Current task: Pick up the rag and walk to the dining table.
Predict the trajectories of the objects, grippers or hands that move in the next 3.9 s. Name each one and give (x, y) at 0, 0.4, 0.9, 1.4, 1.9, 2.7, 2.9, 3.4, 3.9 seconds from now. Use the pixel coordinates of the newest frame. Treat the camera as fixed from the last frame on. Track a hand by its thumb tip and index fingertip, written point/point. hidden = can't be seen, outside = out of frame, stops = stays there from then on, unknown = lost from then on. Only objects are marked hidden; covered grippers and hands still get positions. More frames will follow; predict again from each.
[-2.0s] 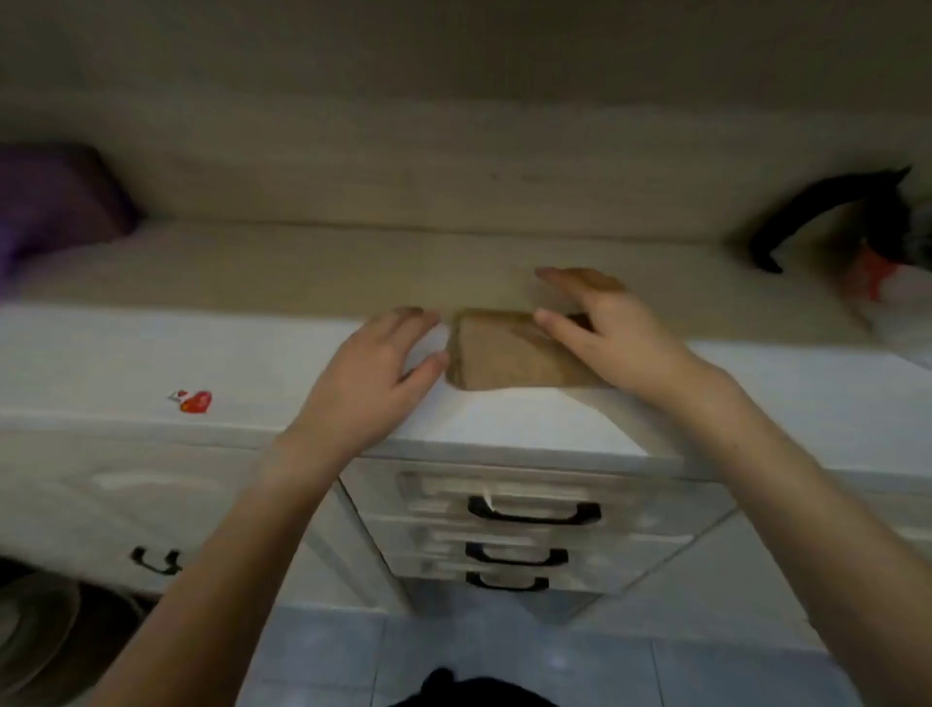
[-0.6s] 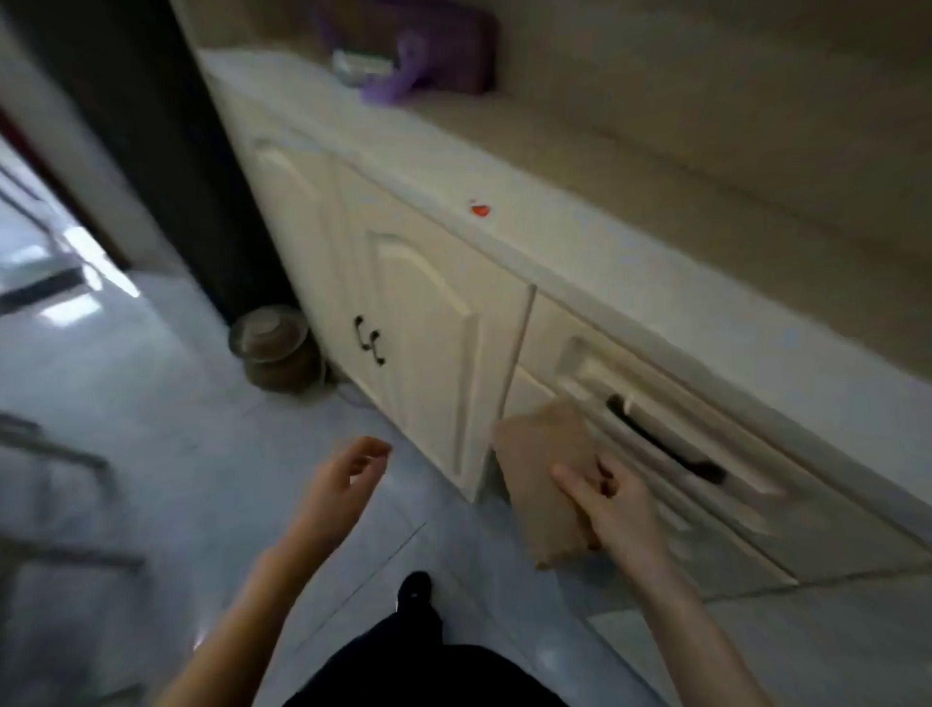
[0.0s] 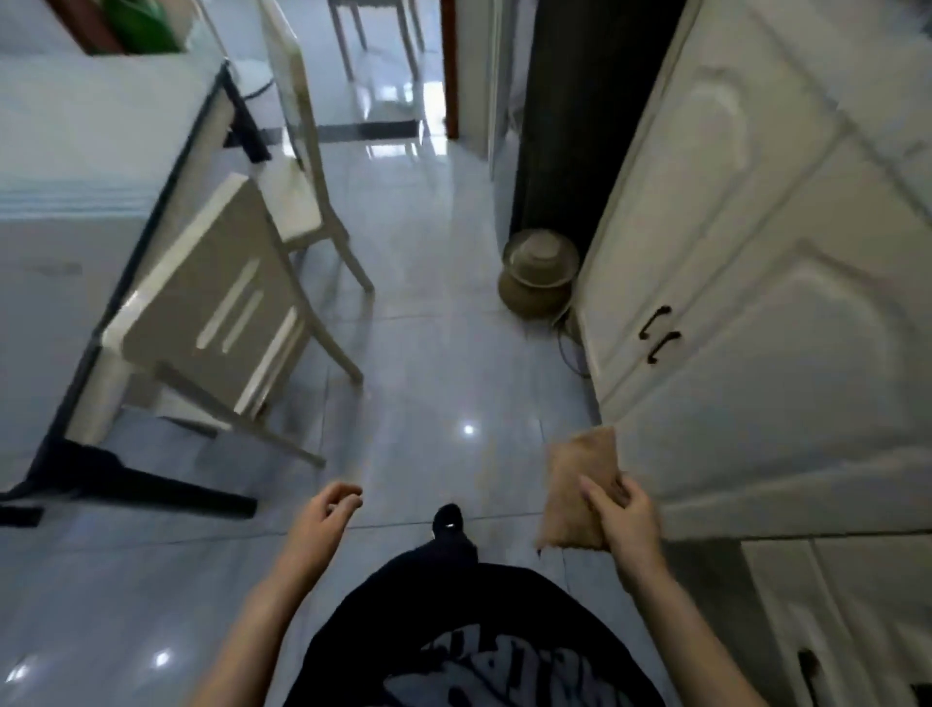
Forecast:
brown rag: (580, 490) (556, 354) (545, 225) (466, 111) (465, 45) outside outside outside outside
left hand: (363, 500)/(367, 503) (353, 365)/(356, 371) (382, 265)/(390, 266) (350, 159)/(356, 158) (368, 36)/(372, 43) (334, 8)/(338, 4) outside outside outside
right hand: (582, 489)/(587, 480) (558, 351)/(560, 349) (543, 221)/(547, 223) (467, 106)/(469, 106) (467, 42)/(469, 38) outside outside outside outside

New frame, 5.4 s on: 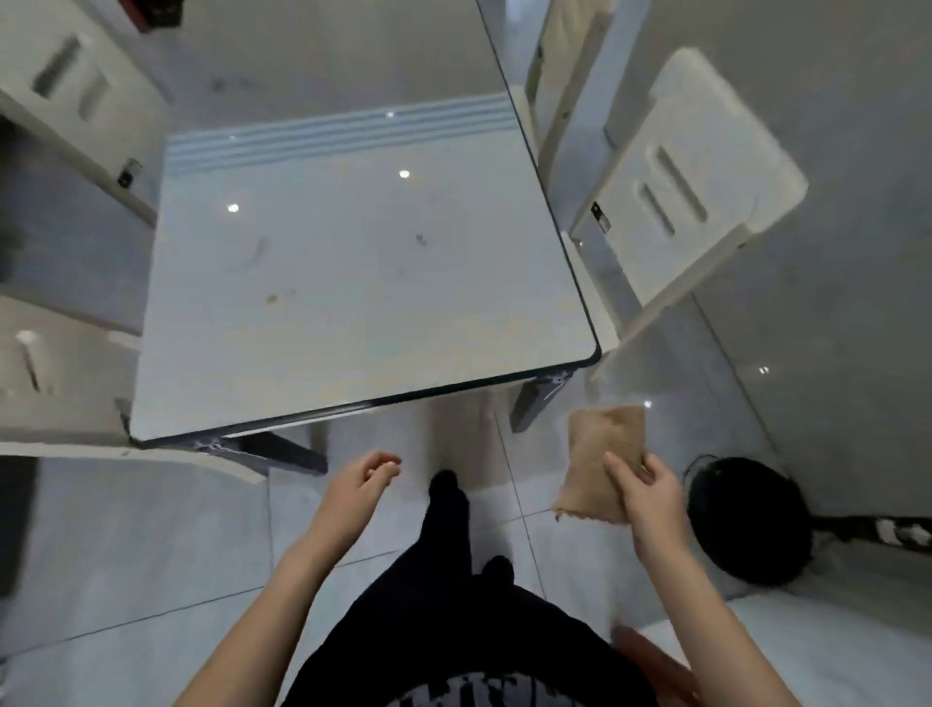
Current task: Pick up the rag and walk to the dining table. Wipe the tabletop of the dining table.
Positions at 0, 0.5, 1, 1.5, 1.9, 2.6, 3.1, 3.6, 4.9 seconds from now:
brown rag: (601, 464) (549, 250) (484, 296) (485, 253) (445, 178) (495, 139) (453, 304) (391, 157) (472, 297)
left hand: (395, 466)/(405, 468) (392, 293)/(398, 283) (384, 293)/(374, 282) (381, 302)/(372, 283) stops
right hand: (607, 458)/(613, 449) (548, 254)/(550, 247) (468, 324)/(476, 300) (459, 252)/(461, 230) (413, 179)/(428, 156) (471, 126)/(489, 114) (418, 323)/(399, 317) (358, 157)/(363, 142) (462, 326)/(438, 315)

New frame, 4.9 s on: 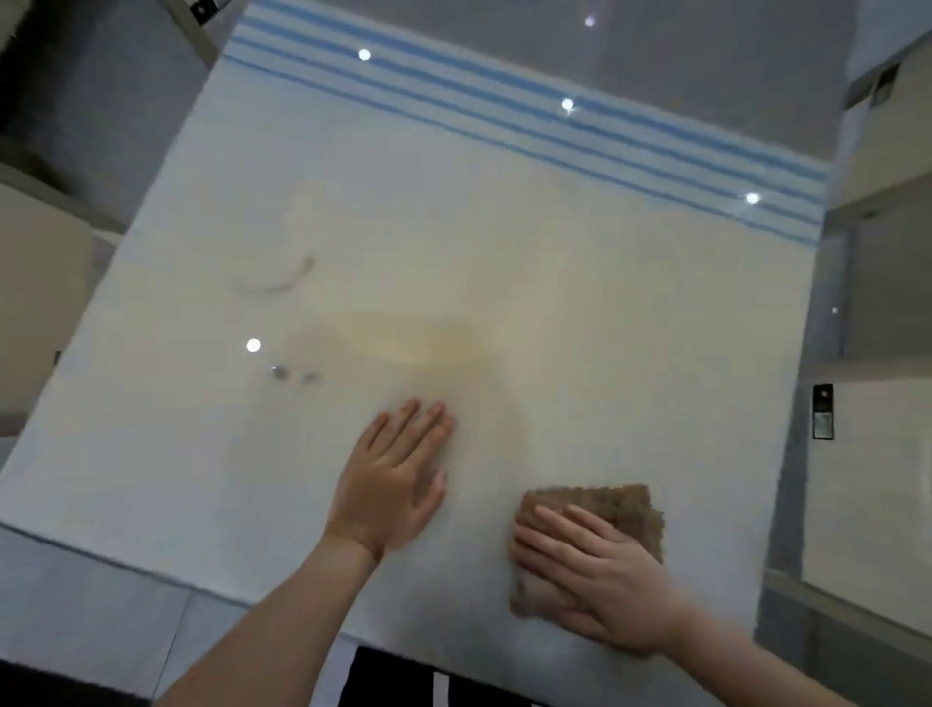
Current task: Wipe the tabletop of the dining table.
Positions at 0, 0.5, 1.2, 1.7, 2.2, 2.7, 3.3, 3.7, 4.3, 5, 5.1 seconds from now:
brown rag: (587, 554) (635, 347) (416, 505) (422, 248) (291, 373) (418, 144) (293, 215) (222, 192) (401, 230) (521, 268) (521, 241)
left hand: (438, 471)/(445, 415) (438, 470)/(448, 415) (182, 434)/(172, 381) (178, 426)/(169, 377) (176, 427)/(171, 375) (180, 427)/(174, 376) (176, 430)/(171, 375) (178, 429)/(171, 375) (176, 429)/(173, 378) (185, 435)/(171, 375) (186, 433)/(170, 374)
right hand: (544, 601)/(516, 541) (586, 323)/(613, 289) (353, 506)/(368, 448) (371, 249)/(380, 211) (239, 399)/(232, 346) (363, 127)/(403, 92) (262, 250)/(243, 217) (153, 187)/(175, 145) (343, 213)/(379, 191) (479, 239)/(514, 214) (480, 204)/(524, 193)

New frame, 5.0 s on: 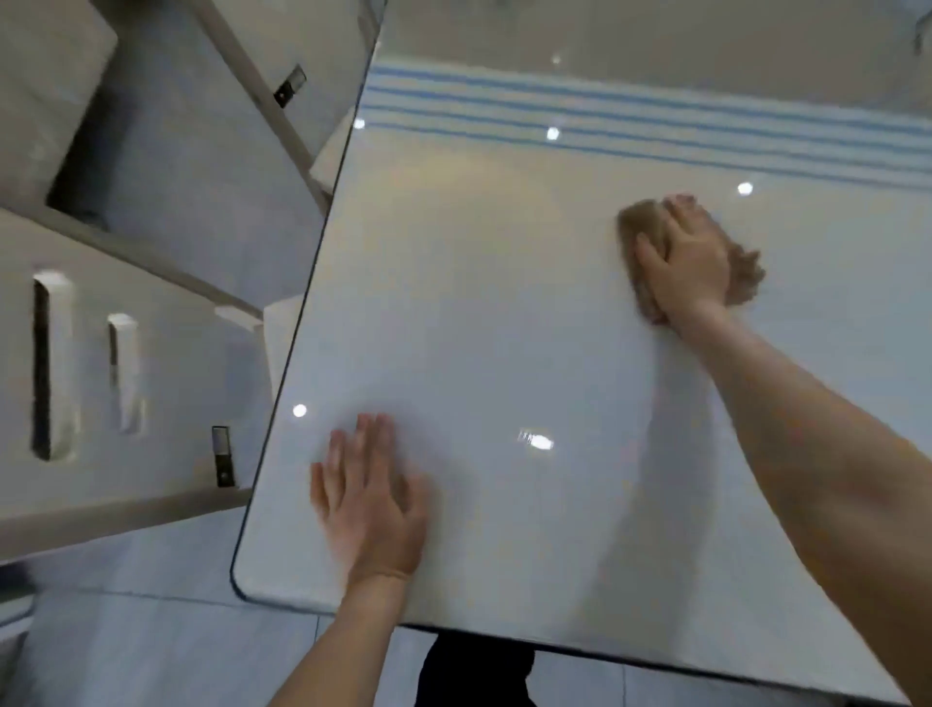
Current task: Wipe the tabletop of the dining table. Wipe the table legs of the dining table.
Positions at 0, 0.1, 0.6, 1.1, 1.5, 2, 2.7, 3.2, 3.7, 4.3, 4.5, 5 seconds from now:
brown rag: (684, 259) (671, 236) (606, 511) (587, 393) (563, 566) outside (408, 667) (392, 560) (365, 667) (321, 592) (327, 579) (333, 591)
left hand: (408, 476)/(378, 420) (407, 475)/(377, 419) (404, 476)/(376, 420) (397, 476)/(376, 423) (402, 478)/(383, 424) (263, 622)/(293, 599) (297, 571)/(297, 529) (325, 562)/(326, 534) (320, 546)/(335, 519) (313, 546)/(327, 518) stops
right hand: (642, 239)/(660, 213) (631, 209)/(661, 194) (557, 546)/(538, 494) (533, 379)/(547, 339) (513, 531)/(535, 490) outside/(503, 692) (441, 647)/(419, 619) (409, 553)/(393, 525) (357, 696)/(368, 657) (304, 576)/(296, 581) (316, 564)/(306, 563) (317, 579)/(316, 570)

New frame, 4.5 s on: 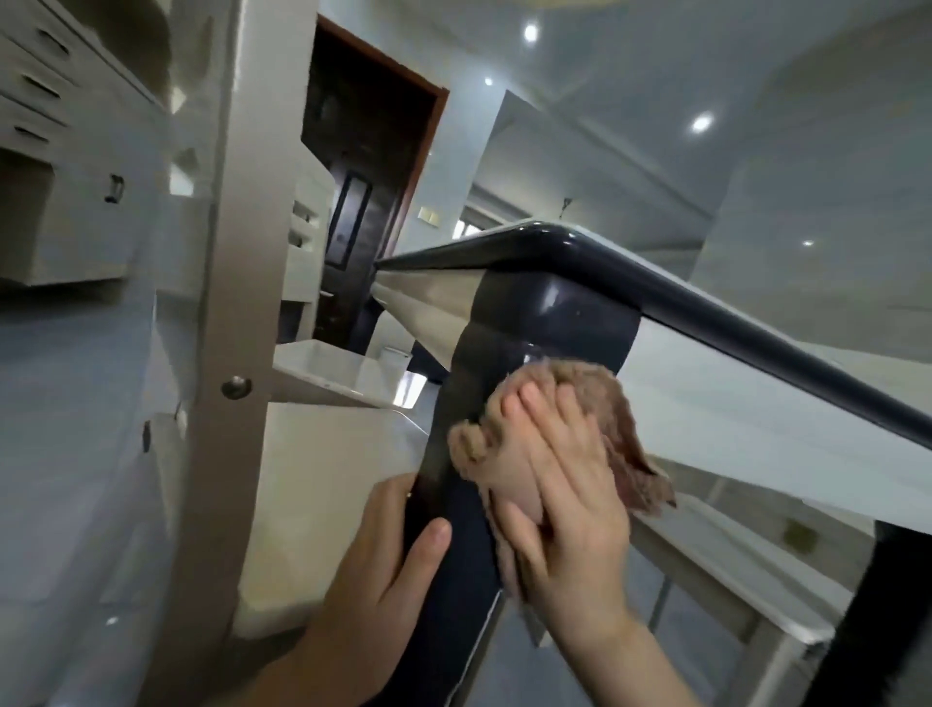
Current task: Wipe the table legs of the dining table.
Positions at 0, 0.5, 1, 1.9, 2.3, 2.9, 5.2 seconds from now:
brown rag: (556, 459) (598, 426) (571, 378) (467, 646) (458, 669) (446, 700) hidden
left hand: (443, 521)/(444, 482) (444, 519)/(442, 481) (446, 520)/(441, 473) (445, 512)/(445, 499) (446, 515)/(447, 490) (467, 532)/(446, 486) unknown
right hand: (510, 461)/(531, 390) (558, 420)/(570, 362) (482, 387)/(495, 315) (471, 630)/(519, 570) unknown

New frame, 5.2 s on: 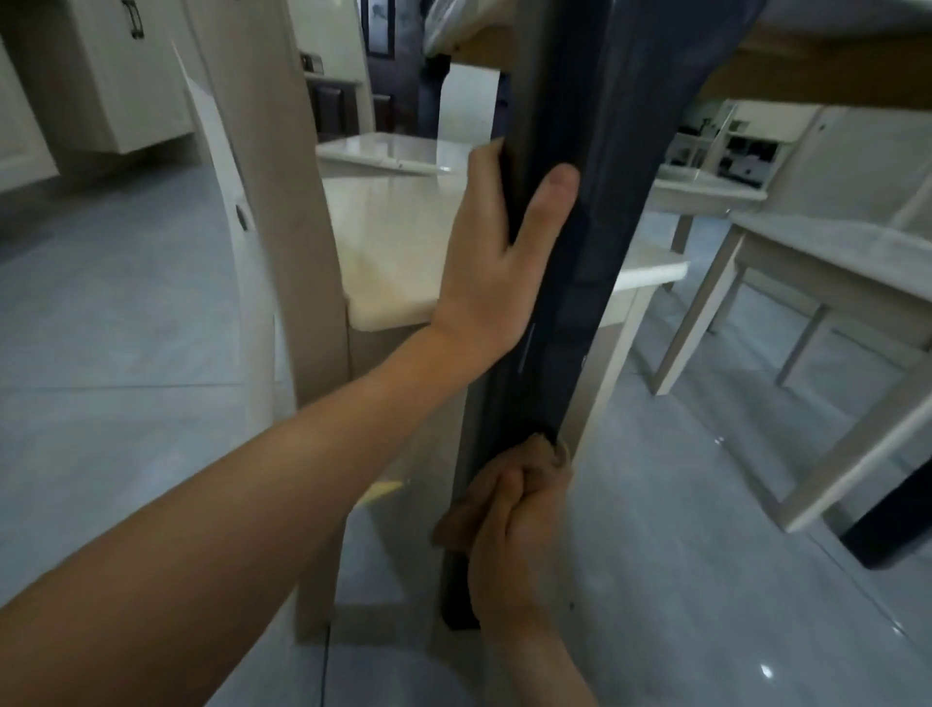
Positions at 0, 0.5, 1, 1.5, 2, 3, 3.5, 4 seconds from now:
brown rag: hidden (664, 84) (562, 385) (649, 440) hidden hidden hidden hidden

